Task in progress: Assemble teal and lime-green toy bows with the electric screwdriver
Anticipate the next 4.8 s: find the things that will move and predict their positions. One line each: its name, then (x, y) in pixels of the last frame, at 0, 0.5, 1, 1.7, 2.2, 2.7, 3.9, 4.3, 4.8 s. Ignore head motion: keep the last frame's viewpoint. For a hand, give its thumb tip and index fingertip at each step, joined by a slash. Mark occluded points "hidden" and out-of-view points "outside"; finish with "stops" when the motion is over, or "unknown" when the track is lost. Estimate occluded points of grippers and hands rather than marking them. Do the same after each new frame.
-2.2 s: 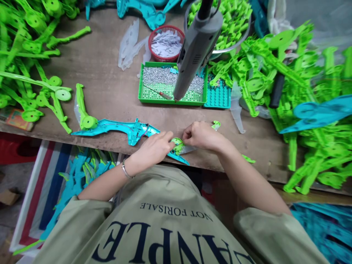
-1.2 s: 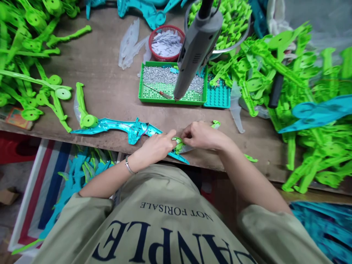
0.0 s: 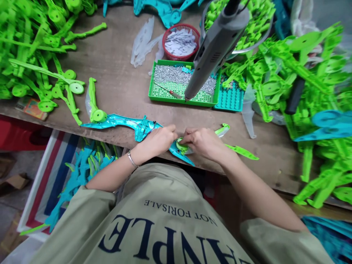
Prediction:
teal toy bow with lime-green limbs: (143, 128) (142, 125) (139, 122) (141, 126) stops
lime-green limb cover: (238, 150) (238, 150) (238, 150) (238, 150) (238, 150) (238, 150) (209, 141) (207, 136) (207, 136)
left hand: (172, 138)/(170, 143) (168, 135)/(165, 139) (169, 133)/(168, 135) (176, 130)/(175, 129) unknown
right hand: (187, 142)/(180, 146) (187, 142)/(174, 141) (187, 143)/(171, 142) (185, 142)/(172, 143) (219, 121)/(209, 114) unknown

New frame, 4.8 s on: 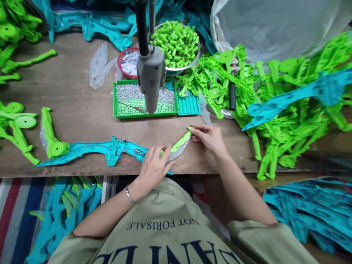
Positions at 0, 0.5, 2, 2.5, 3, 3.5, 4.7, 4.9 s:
teal toy bow with lime-green limbs: (114, 150) (113, 150) (113, 152) (126, 155) (107, 148) (113, 166) (123, 164) (121, 164)
lime-green limb cover: (179, 144) (180, 143) (180, 144) (179, 146) (183, 151) stops
left hand: (172, 161)/(171, 146) (171, 161)/(171, 146) (167, 162)/(167, 138) (156, 162)/(155, 155) (156, 167)/(155, 159) (160, 165)/(158, 161) (160, 164)/(159, 159) (161, 163)/(161, 160)
right hand: (187, 130)/(190, 127) (187, 129)/(192, 129) (168, 150)/(171, 148) (166, 152)/(170, 147) (156, 166)/(161, 160) (160, 163)/(165, 163) (160, 168)/(167, 163) (156, 171)/(164, 165)

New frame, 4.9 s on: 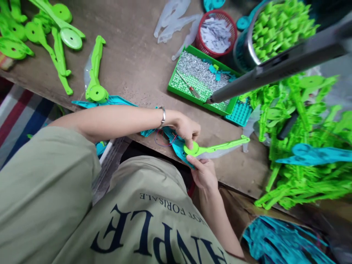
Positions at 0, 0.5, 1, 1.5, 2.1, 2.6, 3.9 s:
teal toy bow with lime-green limbs: (147, 132) (147, 130) (151, 127) (151, 128) (148, 132) (148, 131) (151, 105)
lime-green limb cover: (217, 147) (216, 145) (217, 146) (216, 146) (214, 145) (216, 146) (204, 140)
left hand: (190, 150)/(188, 147) (189, 148)/(187, 144) (189, 148)/(187, 143) (191, 149)/(187, 143) (191, 151)/(195, 146) (188, 152)/(189, 147) (184, 141)/(186, 140)
right hand: (185, 156)/(190, 153) (193, 150)/(190, 150) (204, 146)/(194, 144) (197, 150)/(193, 148) (201, 154)/(193, 152) (189, 153)/(191, 150) (238, 123)/(234, 128)

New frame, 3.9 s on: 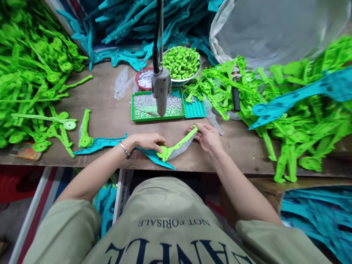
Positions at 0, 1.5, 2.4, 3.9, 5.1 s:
teal toy bow with lime-green limbs: (125, 139) (117, 143) (127, 140) stops
lime-green limb cover: (179, 144) (174, 138) (179, 140) (174, 138) (174, 137)
gray electric screwdriver: (161, 89) (161, 89) (161, 89) (178, 89) (177, 129)
left hand: (163, 153)/(166, 151) (156, 163)/(158, 138) (159, 156)/(164, 150) (159, 153)/(164, 148) (162, 155)/(166, 150)
right hand: (195, 120)/(197, 124) (194, 119)/(192, 123) (193, 122)/(193, 123) (164, 96)/(169, 95) (161, 141)/(164, 137)

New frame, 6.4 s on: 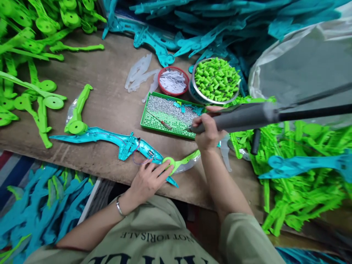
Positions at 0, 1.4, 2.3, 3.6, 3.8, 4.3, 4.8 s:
teal toy bow with lime-green limbs: (128, 146) (128, 145) (127, 147) (137, 156) (139, 154) (158, 171) (157, 174)
lime-green limb cover: (184, 161) (185, 159) (185, 163) (191, 175) (190, 174) (206, 185) (222, 176)
gray electric screwdriver: (237, 118) (241, 125) (278, 155) (228, 133) (229, 133) (235, 130) (206, 112)
left hand: (167, 176)/(173, 167) (166, 175)/(172, 167) (166, 179)/(171, 171) (141, 176)/(139, 153) (138, 168)/(140, 150) (156, 169)/(164, 157) (163, 164)/(167, 164)
right hand: (204, 111)/(208, 110) (211, 119)/(214, 117) (239, 141)/(242, 140) (191, 142)/(204, 126) (190, 142)/(206, 129) (195, 148)/(217, 132) (190, 179)/(186, 176)

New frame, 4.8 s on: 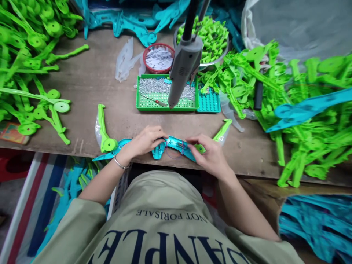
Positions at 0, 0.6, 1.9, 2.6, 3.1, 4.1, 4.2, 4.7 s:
teal toy bow with lime-green limbs: (159, 148) (159, 146) (159, 147) (171, 143) (170, 142) (162, 150) stops
left hand: (163, 139)/(168, 139) (152, 147)/(156, 144) (160, 138)/(165, 136) (167, 141)/(167, 142) (164, 141)/(165, 143) (164, 144)/(164, 146) (162, 142)/(165, 144) (159, 142)/(163, 144)
right hand: (190, 145)/(185, 144) (180, 141)/(177, 141) (180, 145)/(176, 135) (181, 140)/(175, 138) (180, 140)/(174, 140) (171, 143)/(167, 144) (171, 144)/(166, 144) (170, 143)/(163, 143)

